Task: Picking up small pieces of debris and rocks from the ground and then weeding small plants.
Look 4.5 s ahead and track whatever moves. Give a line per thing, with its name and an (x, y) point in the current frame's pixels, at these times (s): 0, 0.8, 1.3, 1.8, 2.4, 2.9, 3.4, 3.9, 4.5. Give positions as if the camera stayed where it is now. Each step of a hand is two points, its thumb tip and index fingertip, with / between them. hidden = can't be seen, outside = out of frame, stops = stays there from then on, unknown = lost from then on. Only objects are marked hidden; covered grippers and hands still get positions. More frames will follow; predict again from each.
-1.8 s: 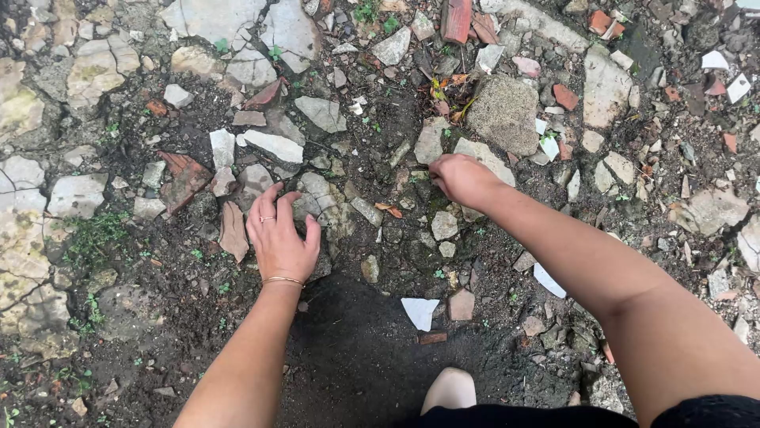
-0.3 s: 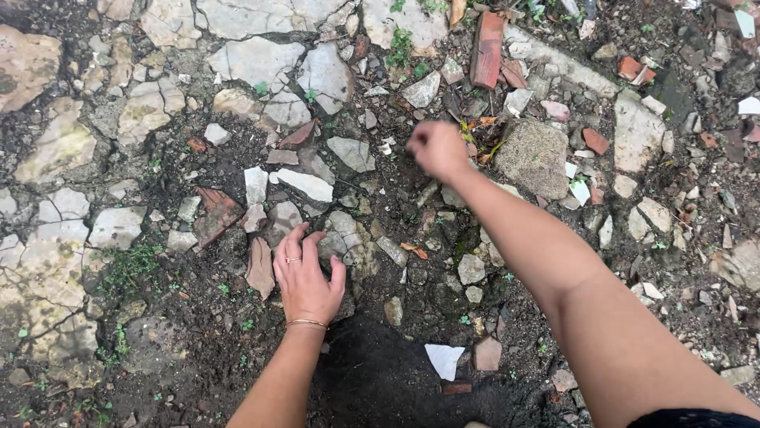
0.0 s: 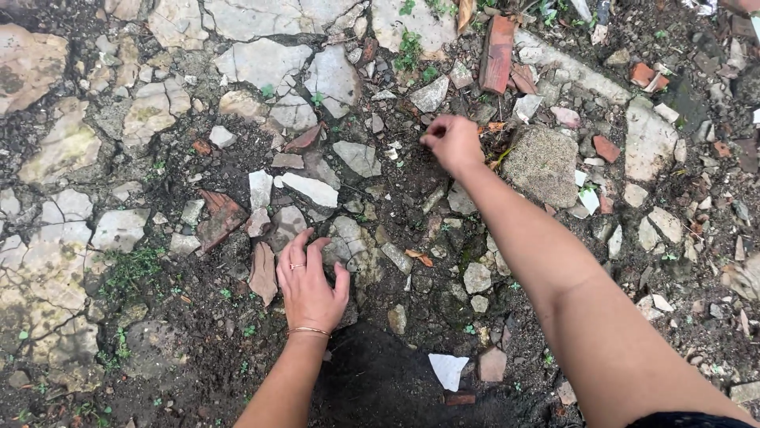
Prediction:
left hand: (338, 266)/(325, 241) (336, 263)/(322, 238) (336, 264)/(321, 237) (278, 246)/(264, 231) (57, 67)/(110, 35) (119, 76)/(139, 59) (125, 88)/(141, 68) (74, 90)/(91, 70) (85, 93)/(101, 75)
right hand: (423, 140)/(428, 137) (443, 121)/(445, 118) (484, 35)/(483, 12) (452, 102)/(443, 81) (388, 77)/(379, 67) (297, 94)/(308, 82) (319, 47)/(322, 42) (271, 77)/(272, 71) (335, 132)/(346, 128)

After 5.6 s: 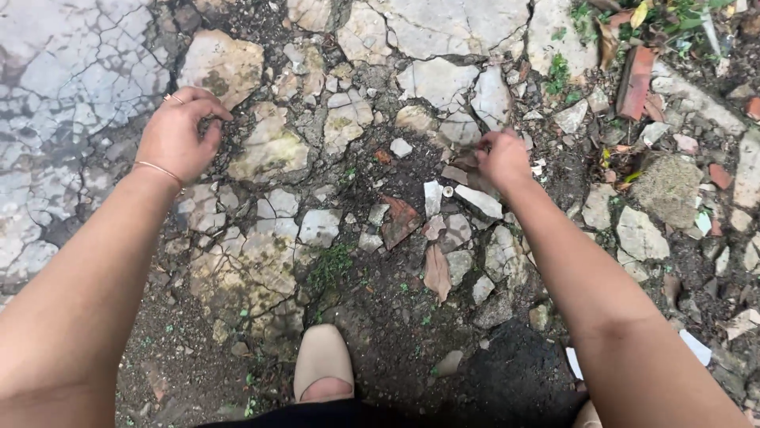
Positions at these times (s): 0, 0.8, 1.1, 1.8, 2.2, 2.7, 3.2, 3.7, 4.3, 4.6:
tuft of fine-leaved weeds: (330, 267) (330, 267) (330, 267) (330, 267) (336, 263) (367, 236) (327, 245) (364, 209) (406, 258) (400, 280)
left hand: (215, 125)/(227, 118) (278, 168)/(289, 158) (244, 230)/(257, 217) (321, 274)/(326, 245) (324, 259)/(322, 252) (330, 269)/(330, 264) (307, 237)/(305, 232) (299, 235)/(298, 228) (342, 219)/(347, 210) (329, 221)/(338, 215)
right hand: (479, 155)/(481, 146) (372, 272)/(362, 251) (333, 276)/(348, 242) (343, 244)/(344, 236) (351, 255)/(348, 250) (359, 238)/(360, 231) (326, 257)/(325, 241) (361, 207)/(358, 205) (393, 252)/(383, 249) (405, 289)/(394, 282)

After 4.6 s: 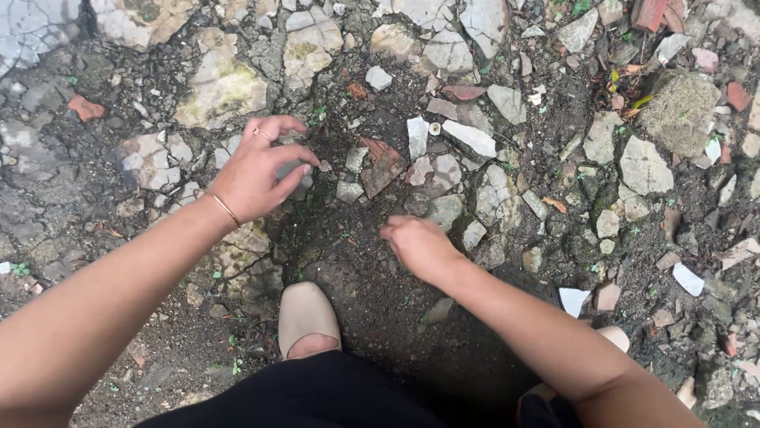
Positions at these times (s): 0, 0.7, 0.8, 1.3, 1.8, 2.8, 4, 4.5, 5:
tuft of fine-leaved weeds: (389, 232) (457, 237) (498, 221) hidden hidden hidden hidden hidden hidden
left hand: (301, 172)/(311, 165) (318, 156)/(329, 149) (325, 151)/(337, 143) outside (659, 84)/(682, 66) (654, 168)/(663, 159) (690, 148)/(702, 141) (700, 144)/(715, 134) (651, 76)/(650, 55)
right hand: (394, 241)/(382, 235) (434, 246)/(433, 240) (463, 229)/(465, 223) outside outside (710, 146)/(710, 142) (744, 144)/(737, 142) outside outside

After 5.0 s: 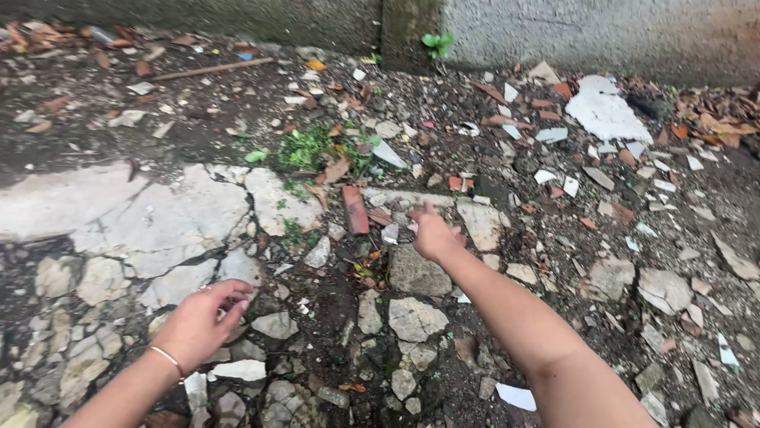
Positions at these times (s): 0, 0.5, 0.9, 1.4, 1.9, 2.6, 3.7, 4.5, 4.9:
left hand: (245, 306)/(248, 291) (61, 268)/(53, 265) (20, 335)/(31, 303) (88, 344)/(101, 308) (157, 362)/(172, 310) outside unknown
right hand: (426, 237)/(407, 212) (320, 223)/(318, 220) (285, 231)/(257, 215) (400, 226)/(394, 226) (459, 303)/(455, 275) outside unknown

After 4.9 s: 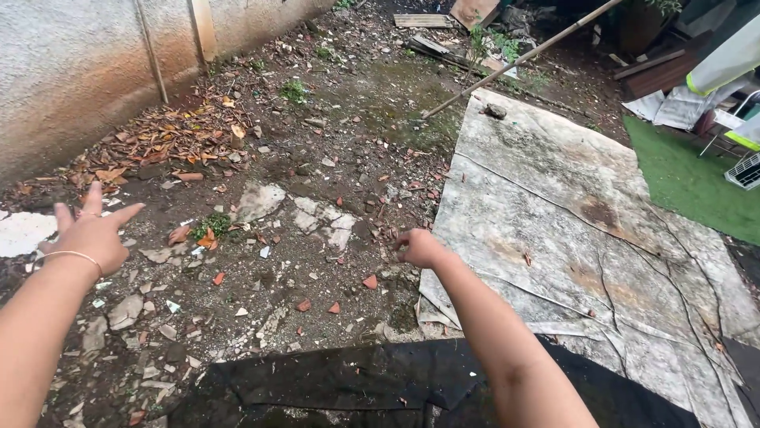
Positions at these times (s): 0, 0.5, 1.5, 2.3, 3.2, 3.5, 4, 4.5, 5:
left hand: (118, 244)/(142, 213) (244, 176)/(238, 178) (410, 111)/(411, 104) (441, 86)/(442, 83) (487, 17)/(489, 30) outside outside outside outside
right hand: (397, 261)/(395, 248) (458, 227)/(460, 221) (550, 176)/(552, 179) (531, 98)/(530, 100) (507, 11)/(503, 12) outside outside (473, 2)/(474, 3) outside

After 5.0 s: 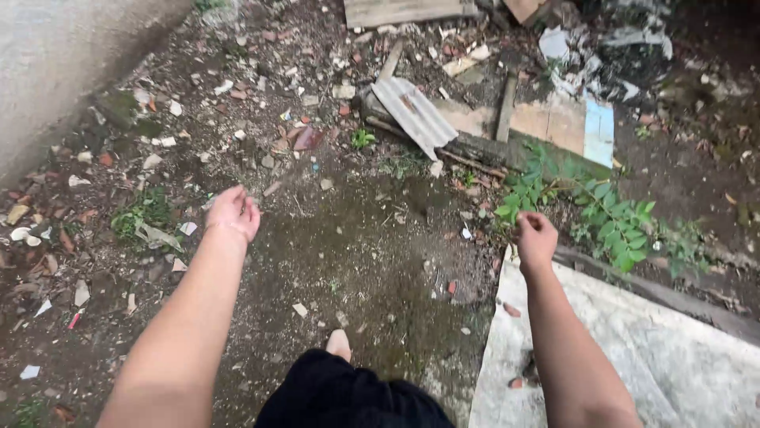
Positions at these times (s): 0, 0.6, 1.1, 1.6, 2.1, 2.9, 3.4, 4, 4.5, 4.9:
corrugated grey roofing sheet piece: (413, 114) (413, 114) (413, 114) (416, 135) (423, 133) (401, 137) stops
broad-leaved green seedling: (540, 189) (540, 189) (540, 189) (540, 189) (540, 189) (540, 189) (540, 189) (530, 206) (462, 170) (395, 140)
small bright green weed: (468, 178) (468, 178) (468, 178) (468, 178) (468, 178) (468, 178) (499, 179) (534, 210) (465, 176) hidden
left hand: (238, 188)/(238, 190) (338, 91)/(339, 95) (336, 96)/(348, 100) (363, 118)/(368, 123) (392, 120)/(395, 124) (415, 121)/(416, 124) (428, 133)/(429, 137) (435, 131)/(435, 132) (408, 129)/(407, 130) (363, 135)/(364, 137)
right hand: (517, 221)/(516, 220) (494, 119)/(494, 119) (448, 116)/(446, 117) (433, 142)/(440, 151) (462, 126)/(464, 128) (469, 162)/(472, 160) (498, 172)/(499, 172) (534, 205)/(537, 209) (466, 170)/(466, 174) (395, 146)/(397, 143)

